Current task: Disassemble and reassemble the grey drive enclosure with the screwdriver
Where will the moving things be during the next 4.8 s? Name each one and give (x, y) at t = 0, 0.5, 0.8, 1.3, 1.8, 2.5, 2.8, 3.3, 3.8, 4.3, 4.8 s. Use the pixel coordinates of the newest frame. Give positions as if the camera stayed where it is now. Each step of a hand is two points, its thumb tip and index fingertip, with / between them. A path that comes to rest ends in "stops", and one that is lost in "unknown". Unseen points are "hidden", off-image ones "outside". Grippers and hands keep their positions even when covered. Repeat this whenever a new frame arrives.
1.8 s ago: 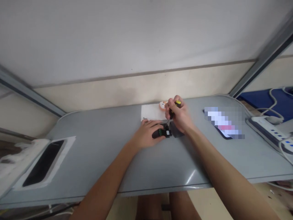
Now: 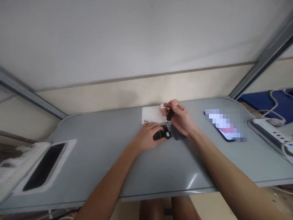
black and yellow screwdriver: (170, 114) (170, 114) (174, 111) (174, 111) (175, 110) (171, 113) (177, 110) (178, 110) (172, 113) stops
right hand: (173, 102)/(173, 107) (172, 103)/(172, 107) (177, 97)/(171, 106) (179, 97)/(171, 105) (180, 96)/(172, 103) (177, 99)/(173, 105) (182, 96)/(175, 106) (179, 98)/(177, 110) (177, 99)/(172, 109) (177, 97)/(169, 103) (172, 103)/(170, 104)

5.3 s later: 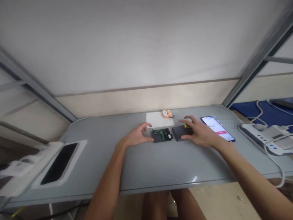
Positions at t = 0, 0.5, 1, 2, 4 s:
black and yellow screwdriver: (186, 126) (182, 130) (175, 135) (167, 119) (168, 117)
grey vented enclosure cover: (182, 133) (175, 131) (168, 136) (164, 131) (164, 129)
left hand: (155, 140)/(153, 128) (159, 145)/(156, 132) (162, 147)/(160, 132) (157, 131)/(154, 138) (157, 132)/(158, 132)
right hand: (183, 136)/(179, 123) (179, 137)/(175, 129) (172, 144)/(167, 132) (170, 113)/(168, 118) (173, 110)/(170, 116)

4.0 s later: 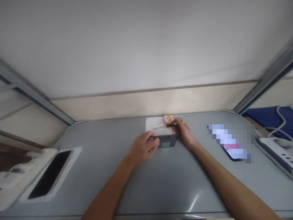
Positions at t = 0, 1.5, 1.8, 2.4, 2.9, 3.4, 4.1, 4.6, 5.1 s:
black and yellow screwdriver: (170, 125) (168, 127) (169, 127) (199, 125) (197, 126) (190, 123) (171, 120) (166, 126) (167, 124)
left hand: (156, 144)/(158, 143) (149, 133)/(150, 133) (151, 134)/(152, 133) (165, 142)/(168, 138) (166, 142)/(172, 139) (166, 143)/(174, 139) (148, 132)/(152, 126) (145, 133)/(148, 131) (150, 133)/(150, 132)
right hand: (176, 118)/(173, 124) (174, 120)/(170, 125) (174, 119)/(171, 125) (208, 111)/(203, 120) (202, 112)/(199, 122) (200, 115)/(188, 116) (180, 116)/(175, 119) (171, 122)/(168, 123) (175, 120)/(170, 122)

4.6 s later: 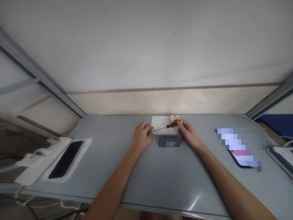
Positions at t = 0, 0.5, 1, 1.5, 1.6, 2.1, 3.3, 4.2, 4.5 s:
black and yellow screwdriver: (171, 125) (173, 124) (172, 124) (179, 121) (180, 120) (187, 118) (185, 123) (184, 123) (174, 124)
left hand: (150, 130)/(153, 129) (155, 131)/(155, 130) (155, 130)/(156, 130) (161, 142)/(163, 133) (163, 144)/(164, 136) (165, 138)/(165, 136) (159, 135)/(163, 137) (165, 144)/(164, 139) (165, 144)/(164, 139)
right hand: (177, 122)/(173, 123) (181, 120)/(175, 122) (180, 120)/(176, 120) (188, 116)/(183, 120) (189, 116)/(184, 119) (197, 113)/(191, 117) (194, 114)/(188, 120) (192, 115)/(187, 120) (182, 118)/(178, 122)

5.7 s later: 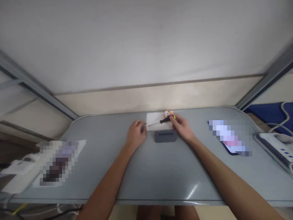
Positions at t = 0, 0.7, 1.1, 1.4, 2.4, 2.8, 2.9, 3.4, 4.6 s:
black and yellow screwdriver: (164, 120) (192, 115) (189, 116) stops
left hand: (145, 127)/(147, 124) (161, 124)/(165, 125) (173, 137)/(174, 132) (173, 137)/(173, 131) (173, 136)/(173, 131) (174, 136)/(173, 131) (174, 136)/(173, 131) (173, 137)/(174, 132) (169, 136)/(175, 133)
right hand: (170, 117)/(167, 117) (197, 107)/(194, 112) (193, 109)/(190, 113) stops

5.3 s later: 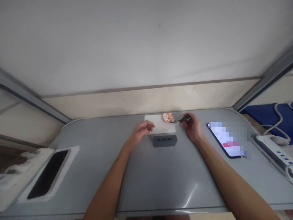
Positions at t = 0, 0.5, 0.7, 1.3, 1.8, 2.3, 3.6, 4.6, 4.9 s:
black and yellow screwdriver: (184, 119) (182, 118) (184, 118) (202, 155) (199, 163) (186, 166) (183, 170) (193, 163) (194, 162)
left hand: (151, 131)/(156, 129) (159, 147)/(160, 137) (161, 146)/(159, 137) (156, 139)/(158, 138) (150, 145)/(153, 141) (148, 156)/(153, 150) (158, 163)/(159, 162) (151, 126)/(151, 126) (150, 128)/(151, 128)
right hand: (189, 113)/(186, 116) (189, 113)/(186, 116) (192, 114)/(187, 115) (216, 160)/(204, 154) (210, 161)/(199, 159) (196, 168)/(187, 163) (194, 174)/(185, 166) (206, 161)/(194, 159) (205, 161)/(194, 158)

